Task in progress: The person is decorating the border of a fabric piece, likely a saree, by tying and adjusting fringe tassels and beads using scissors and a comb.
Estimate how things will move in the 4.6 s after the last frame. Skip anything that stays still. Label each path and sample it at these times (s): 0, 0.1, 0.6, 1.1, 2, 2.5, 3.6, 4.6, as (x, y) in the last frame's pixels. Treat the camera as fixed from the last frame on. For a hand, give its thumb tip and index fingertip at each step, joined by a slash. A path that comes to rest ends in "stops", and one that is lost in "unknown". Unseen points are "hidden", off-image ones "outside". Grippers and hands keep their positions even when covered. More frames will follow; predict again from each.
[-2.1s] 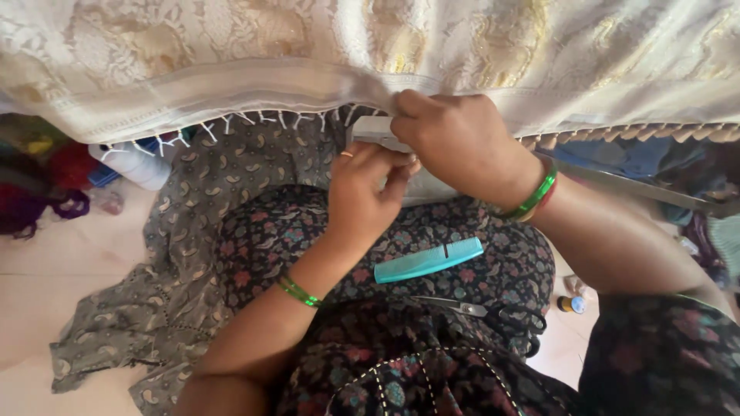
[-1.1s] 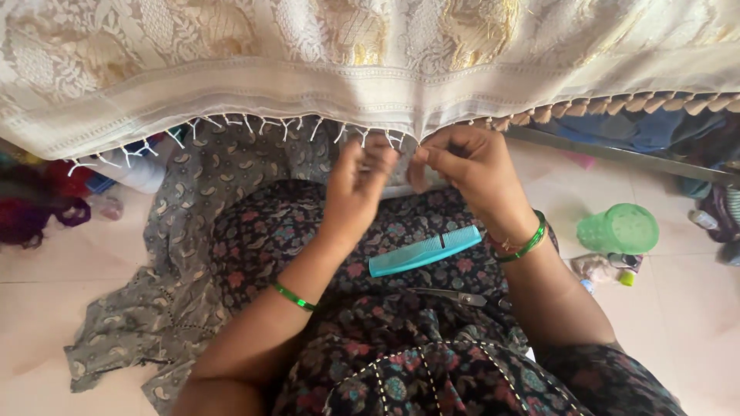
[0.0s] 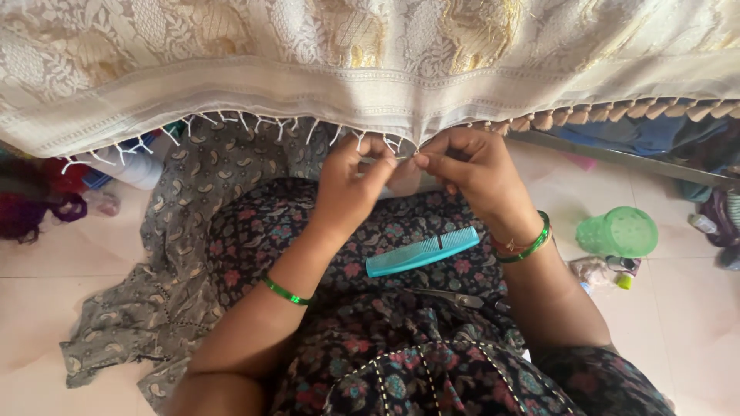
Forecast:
beige tassel thread bundle: (406, 176) (407, 176) (408, 174) (412, 159) (412, 158) (412, 158) (419, 163) (407, 166)
left hand: (394, 162)/(390, 161) (384, 158)/(384, 160) (402, 158)/(404, 148) (416, 169)/(408, 168) (406, 167)/(407, 163) (399, 158)/(398, 154) (426, 188)/(421, 177) (402, 152)/(392, 155)
right hand: (420, 162)/(419, 164) (421, 160)/(421, 166) (421, 160)/(424, 162) (419, 155)/(425, 150) (427, 158)/(422, 136) (423, 161)/(421, 149) (430, 169)/(436, 164) (443, 167)/(421, 161)

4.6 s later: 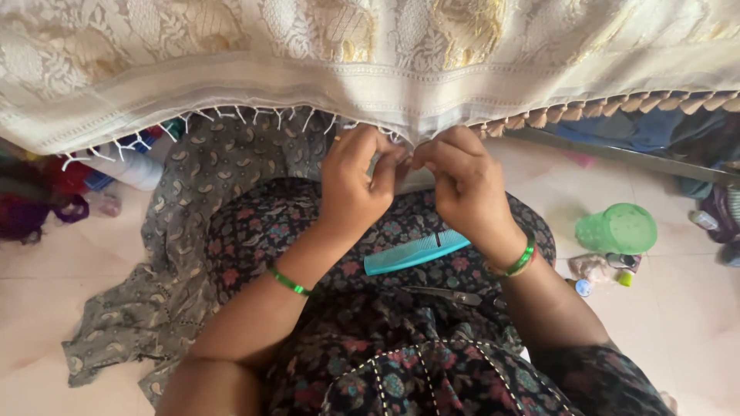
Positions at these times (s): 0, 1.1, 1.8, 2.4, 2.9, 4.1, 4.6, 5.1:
black-handled scissors: (465, 298) (465, 298) (465, 298) (465, 298) (465, 298) (478, 322) (493, 307) (510, 216)
beige tassel thread bundle: (405, 165) (401, 173) (414, 182) (426, 183) (409, 149) (425, 98) (420, 100) (406, 124)
left hand: (399, 151)/(390, 154) (398, 156)/(397, 152) (414, 162)/(408, 158) (410, 156)/(415, 156) (392, 161)/(386, 164) (424, 100)/(420, 103) (420, 114)/(417, 117) (393, 107)/(387, 112)
right hand: (441, 166)/(419, 160) (410, 150)/(413, 127) (436, 160)/(432, 148) (447, 162)/(459, 161) (423, 168)/(424, 165) (501, 342)/(483, 316) (539, 346)/(528, 316) (512, 285)/(506, 266)

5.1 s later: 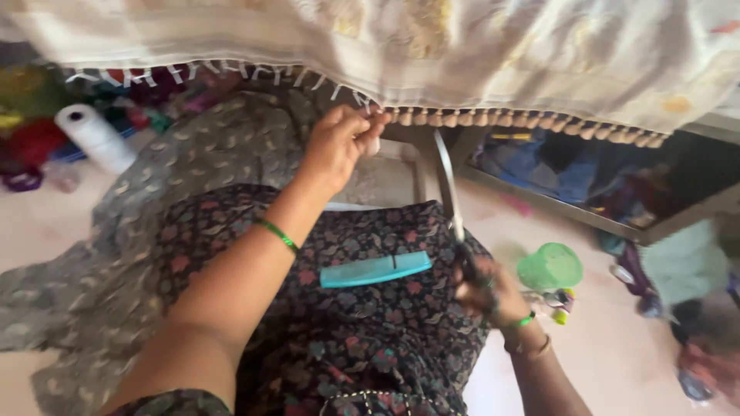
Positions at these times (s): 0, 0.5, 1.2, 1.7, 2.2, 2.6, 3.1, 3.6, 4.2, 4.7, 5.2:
black-handled scissors: (458, 229) (422, 190) (451, 194) (463, 176) (433, 146) (424, 145) (430, 163) (405, 238) (380, 315) stops
beige tassel thread bundle: (373, 139) (358, 122) (373, 121) (377, 126) (371, 133) (370, 135) (359, 149) (346, 161) (362, 159) (359, 203) (358, 202)
left hand: (364, 121)/(358, 125) (348, 129)/(342, 132) (366, 101)/(355, 77) (378, 125)/(387, 131) (372, 134)/(379, 140) (369, 134)/(376, 138) (361, 140)/(367, 142) (343, 149)/(351, 150) (343, 165)/(344, 160) (360, 216)/(359, 201) (348, 199)/(343, 202)
right hand: (458, 300)/(454, 284) (441, 233)/(440, 241) (465, 249)/(469, 241) (474, 229)/(492, 195) (449, 198)/(479, 175) (438, 196)/(468, 175) (444, 211)/(466, 194) (429, 324)/(421, 309) (382, 196)/(380, 194) (363, 201)/(366, 198) (389, 191)/(391, 189)

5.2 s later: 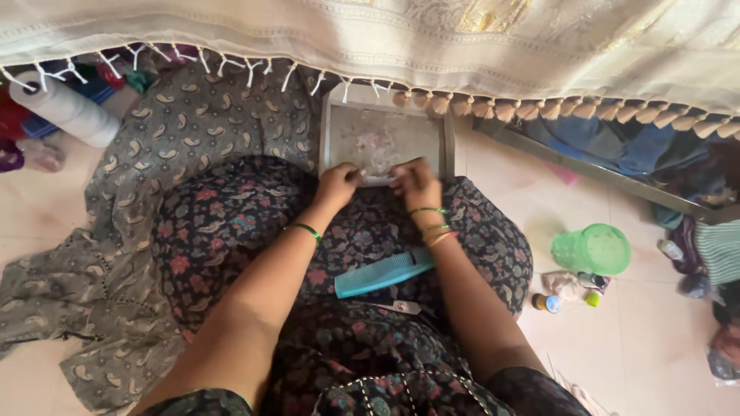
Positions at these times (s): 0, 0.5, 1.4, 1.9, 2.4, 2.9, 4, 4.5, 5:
beige tassel thread bundle: (377, 178) (382, 185) (385, 183) (380, 184) (381, 184) (381, 184) (398, 185) (395, 188) (413, 188)
left hand: (365, 174)/(359, 176) (379, 193)/(379, 185) (376, 192)/(372, 186) (369, 185)/(365, 183) (369, 185)/(366, 183) (369, 186)/(366, 184) (416, 111)/(430, 128) (385, 115)/(393, 108) (381, 129)/(378, 115)
right hand: (412, 166)/(414, 163) (385, 182)/(385, 179) (418, 161)/(420, 161) (400, 167)/(402, 164) (397, 168)/(396, 169) (396, 170)/(395, 172) (399, 172)/(398, 173) (400, 173)/(397, 171) (421, 165)/(419, 150)

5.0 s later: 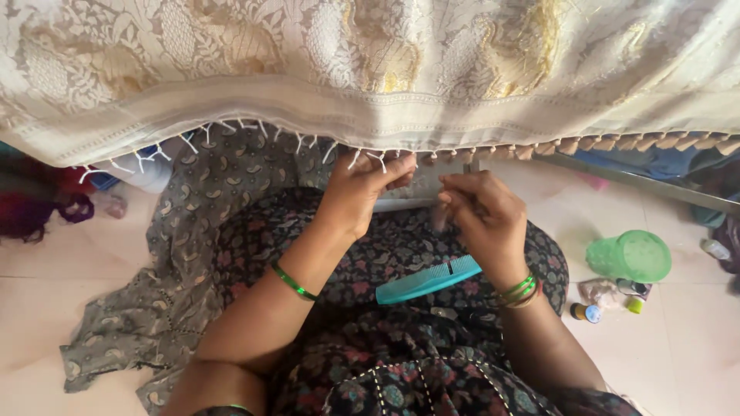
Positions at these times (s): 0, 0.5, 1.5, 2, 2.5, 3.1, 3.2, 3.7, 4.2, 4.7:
beige tassel thread bundle: (441, 216) (448, 200) hidden hidden (449, 195) (455, 188) (455, 187) (452, 188) (455, 181) (469, 170)
left hand: (407, 164)/(404, 151) (424, 193)/(423, 186) (422, 196)/(420, 189) (437, 168)/(451, 175) (444, 178)/(452, 179) (444, 167)/(454, 181) (446, 172)/(455, 178) (449, 175)/(455, 170) (451, 173)/(461, 174) (442, 178)/(451, 189)
right hand: (446, 194)/(444, 181) (461, 187)/(445, 175) (440, 196)/(432, 183) (462, 182)/(461, 181) (476, 172)/(480, 165) (479, 164)/(494, 164) (481, 158)/(500, 159) (481, 158)/(499, 155) (496, 142)/(512, 142) (532, 142)/(548, 142)

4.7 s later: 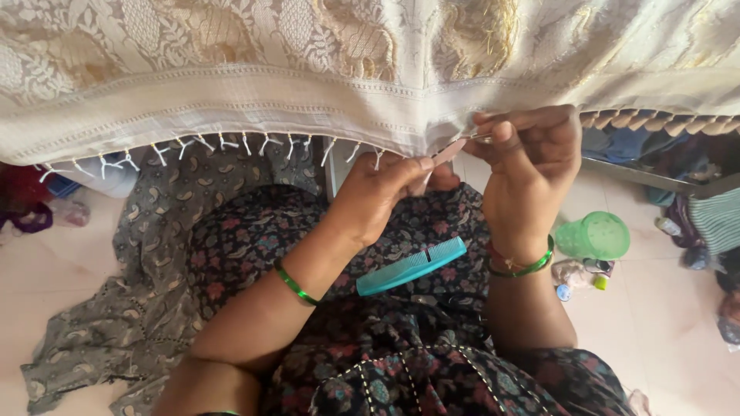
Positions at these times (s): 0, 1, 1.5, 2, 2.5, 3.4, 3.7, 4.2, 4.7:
turquoise comb: (412, 267) (412, 267) (412, 267) (412, 267) (412, 267) (439, 257) (518, 169) (496, 186) (519, 165)
beige tassel thread bundle: (447, 153) (415, 182) (396, 171) (415, 164) (411, 174) (402, 154) (404, 149) (402, 147) hidden
left hand: (421, 163)/(431, 173) (407, 180)/(416, 167) (398, 168)/(411, 173) (401, 156)/(409, 152) (411, 155)/(421, 159) (414, 134)/(418, 140) (411, 139)/(419, 148) (408, 137)/(411, 145) (407, 142)/(406, 147)
right hand: (509, 122)/(525, 120) (461, 234)/(460, 215) (414, 181)/(421, 172) (418, 164)/(403, 169) (426, 195)/(410, 194) (430, 272)/(423, 252) (461, 182)/(452, 167) (455, 188)/(433, 165) (451, 197)/(430, 169)

